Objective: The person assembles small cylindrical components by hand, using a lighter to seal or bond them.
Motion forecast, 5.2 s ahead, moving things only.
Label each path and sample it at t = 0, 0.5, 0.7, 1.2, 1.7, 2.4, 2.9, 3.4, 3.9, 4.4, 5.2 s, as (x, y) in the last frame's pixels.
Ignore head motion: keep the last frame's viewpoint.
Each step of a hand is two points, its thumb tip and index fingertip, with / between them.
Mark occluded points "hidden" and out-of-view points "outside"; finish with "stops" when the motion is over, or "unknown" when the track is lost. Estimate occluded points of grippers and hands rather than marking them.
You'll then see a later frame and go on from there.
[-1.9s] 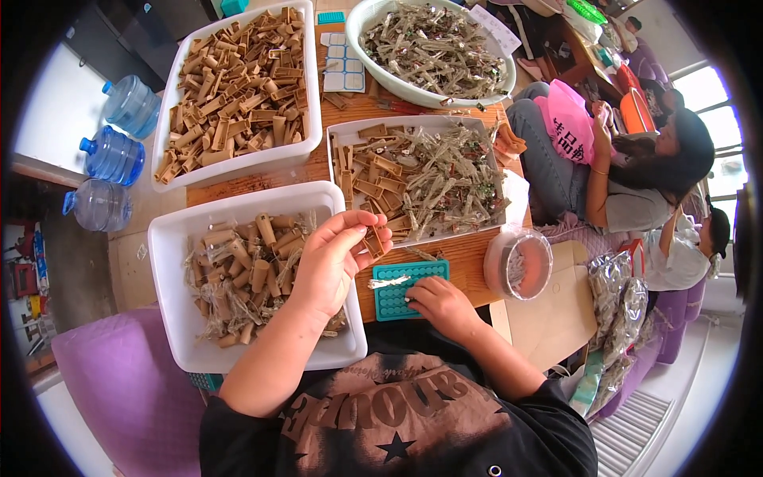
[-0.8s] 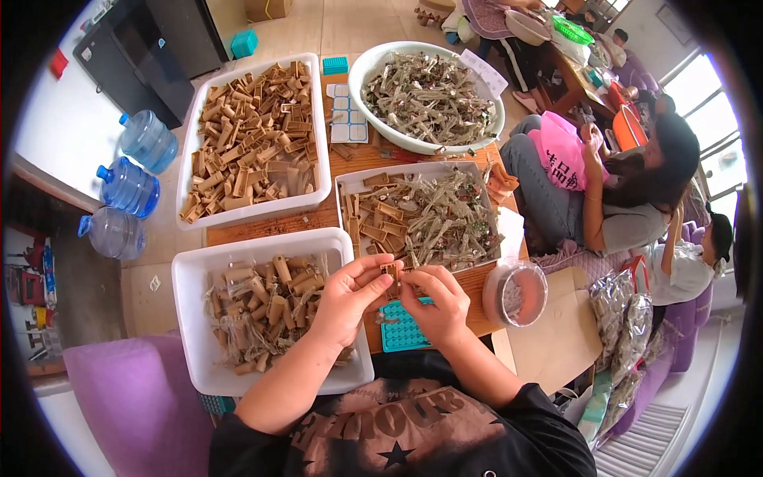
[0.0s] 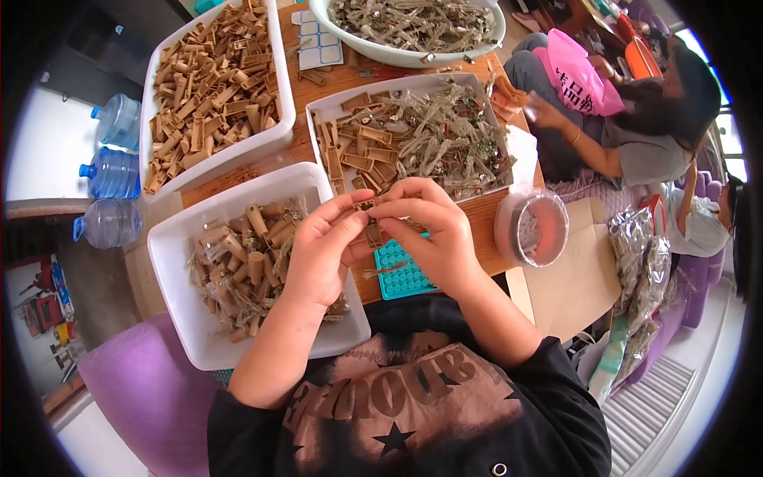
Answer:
brown cork-shaped casing with LED string: (370, 219) (327, 201) (330, 204) (360, 204) (367, 209) (357, 215) (376, 223) (377, 217) (383, 217) (379, 218) (362, 209)
left hand: (358, 214)/(370, 195) (310, 194)/(318, 172) (318, 197)/(324, 175) (359, 219)/(357, 184) (365, 224)/(362, 189) (345, 208)/(354, 181) (370, 216)/(377, 190) (383, 228)/(382, 192) (381, 228)/(386, 193) (368, 224)/(376, 193) (343, 206)/(351, 178)
right hand: (389, 222)/(385, 208) (363, 293)/(368, 290) (364, 290)/(370, 287) (376, 200)/(372, 210) (379, 201)/(392, 218) (440, 294)/(441, 281) (426, 243)/(430, 232) (392, 223)/(391, 211) (389, 215)/(377, 185) (384, 215)/(371, 194) (378, 239)/(379, 197)

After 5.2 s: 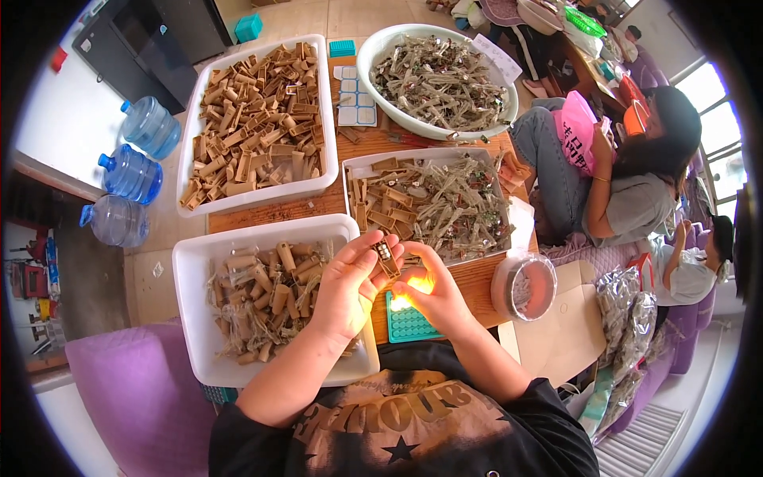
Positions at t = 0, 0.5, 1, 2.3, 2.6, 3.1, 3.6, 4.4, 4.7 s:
brown cork-shaped casing with LED string: (386, 259) (374, 251) (372, 249) (386, 256) (393, 264) (401, 275) (390, 265) (419, 305) (415, 279)
brown plastic casing cover: hidden (399, 196) (402, 197) (390, 260) (397, 267) (405, 275) (394, 265) hidden hidden
left hand: (371, 254)/(379, 232) (373, 258)/(371, 233) (358, 250)/(363, 227) (393, 268)/(390, 239) (400, 276)/(397, 241) (407, 287)/(406, 262) (399, 279)/(404, 250) (418, 315)/(423, 290) (414, 294)/(417, 272)
right hand: (394, 286)/(398, 251) (404, 214)/(404, 200) (399, 207)/(397, 182) (387, 273)/(391, 251) (389, 280)/(392, 252) (392, 293)/(393, 250) (419, 275)/(412, 247) (410, 308)/(401, 273) (405, 287)/(405, 259)

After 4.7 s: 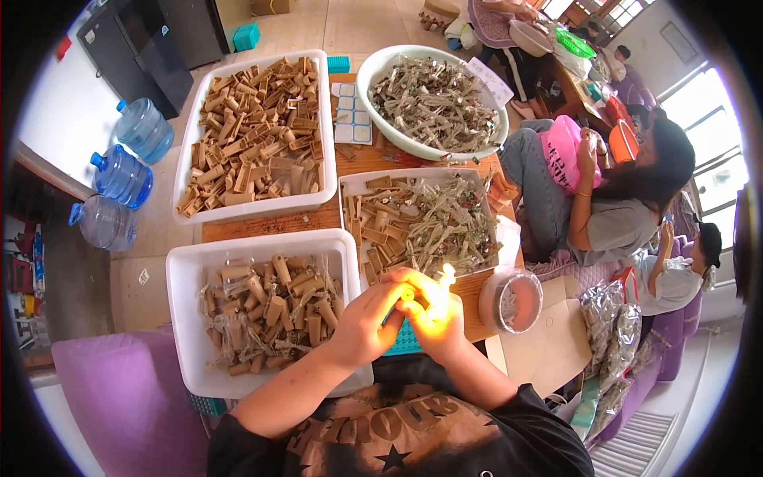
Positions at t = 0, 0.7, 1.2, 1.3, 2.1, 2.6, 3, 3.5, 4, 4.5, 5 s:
brown cork-shaped casing with LED string: (405, 295) (394, 317) (388, 320) (388, 321) (382, 305) (399, 298) (399, 299) (396, 299) (398, 299) (396, 303) hidden
left hand: (404, 309)/(408, 287) (415, 331)/(409, 318) (411, 324)/(405, 321) (412, 325)/(404, 322) (412, 301)/(408, 295) (409, 307)/(410, 284) (410, 310)/(415, 288) (407, 316)/(410, 284) (408, 316)/(414, 280) (408, 321)/(415, 283) (306, 308)/(304, 260)
right hand: (396, 302)/(396, 275) (498, 304)/(498, 298) (505, 299)/(502, 296) (510, 295)/(507, 292) (420, 299)/(410, 286) (421, 304)/(425, 297) (415, 310)/(416, 302) (410, 314)/(411, 303) (412, 314)/(412, 301) (411, 314)/(412, 302) (391, 203)/(384, 193)

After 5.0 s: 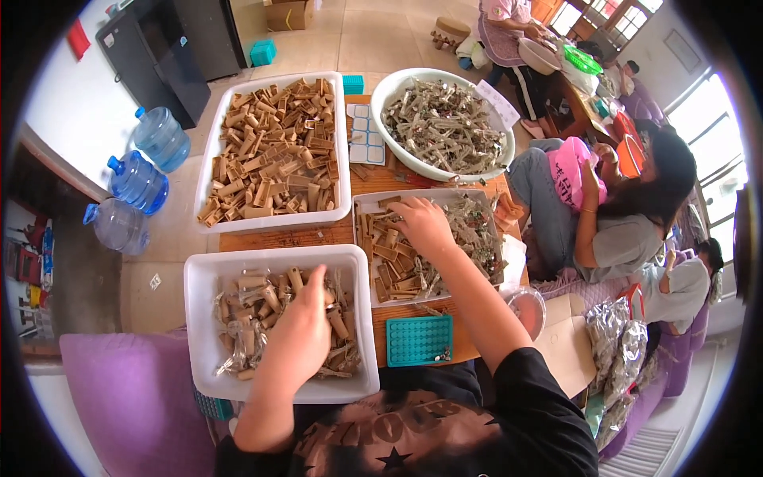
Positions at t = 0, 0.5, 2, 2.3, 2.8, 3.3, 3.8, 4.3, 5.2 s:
bunch of bagged LED wire strings: (467, 238) (448, 240) (442, 245) (454, 234) (448, 239) (461, 233) (450, 242) (459, 231) (469, 235)
left hand: (320, 316)/(319, 270) (279, 334)/(277, 297) unknown
right hand: (404, 219)/(397, 210) (439, 214)/(442, 211) (445, 218)/(450, 211) (427, 257)/(434, 251) (458, 239)/(465, 229) (426, 272)/(431, 263) (464, 240)/(472, 218) (441, 260)/(439, 255) (438, 273)/(434, 263)

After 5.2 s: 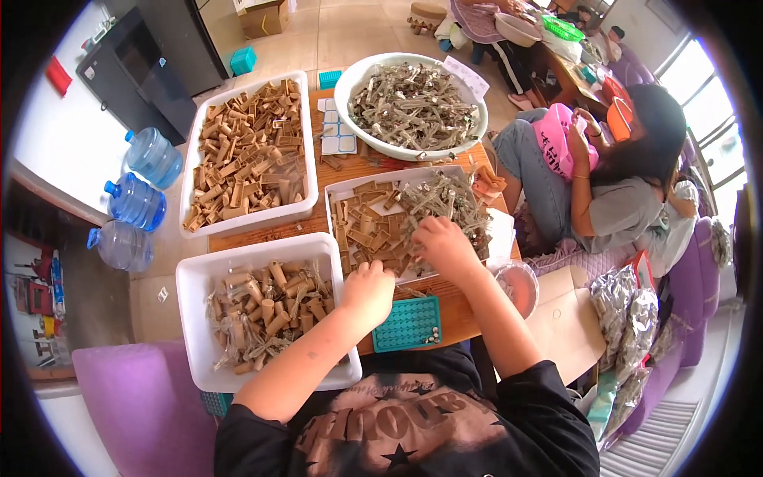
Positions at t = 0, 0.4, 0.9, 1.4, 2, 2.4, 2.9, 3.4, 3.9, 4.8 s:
bunch of bagged LED wire strings: (445, 212) (445, 209) (442, 213) (442, 211) (442, 212) (443, 213) (442, 213) (439, 213) (449, 212) (466, 196)
left hand: (382, 292)/(382, 285) (421, 266)/(416, 245) (382, 260)/(382, 255) (397, 242)/(403, 209) (391, 237)/(397, 208) (392, 232)/(389, 217) (390, 218)/(385, 218) (366, 211)/(367, 210) (435, 211)/(437, 202) (457, 254)/(466, 232)
right hand: (422, 254)/(417, 245) (435, 232)/(435, 218) (441, 229)/(441, 215) (453, 223)/(457, 209) (455, 222)/(460, 210) (455, 222)/(461, 212) (454, 223)/(458, 212) (452, 222)/(457, 212) (461, 224)/(466, 207) (428, 217)/(430, 205)

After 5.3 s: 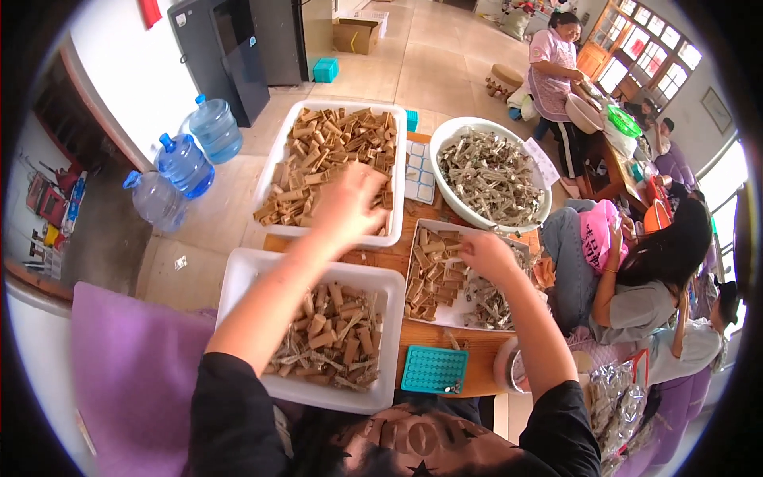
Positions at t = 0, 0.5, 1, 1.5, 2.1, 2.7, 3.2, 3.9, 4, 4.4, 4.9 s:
handful of brown plastic casing halves: (308, 197) (308, 197) (315, 197) (312, 198) (306, 201) (309, 199) (310, 180) (450, 196) (459, 231) (438, 267) (436, 268)
left hand: (383, 214)/(378, 183) (311, 226)/(273, 185) (314, 230)/(290, 174) (312, 230)/(294, 173) (303, 220)/(294, 180) (298, 224)/(290, 179) (301, 196)/(292, 166) (425, 216)/(439, 181) (444, 238)/(462, 211) (477, 247)/(469, 227) (450, 201)/(449, 216)
right hand: (463, 256)/(462, 249) (331, 234)/(343, 173) (325, 238)/(337, 182) (321, 240)/(333, 183) (321, 243)/(330, 184) (329, 230)/(328, 187) (320, 207)/(329, 174) (428, 227)/(458, 185) (441, 252)/(476, 224) (416, 310)/(442, 271) (459, 292)/(460, 281)

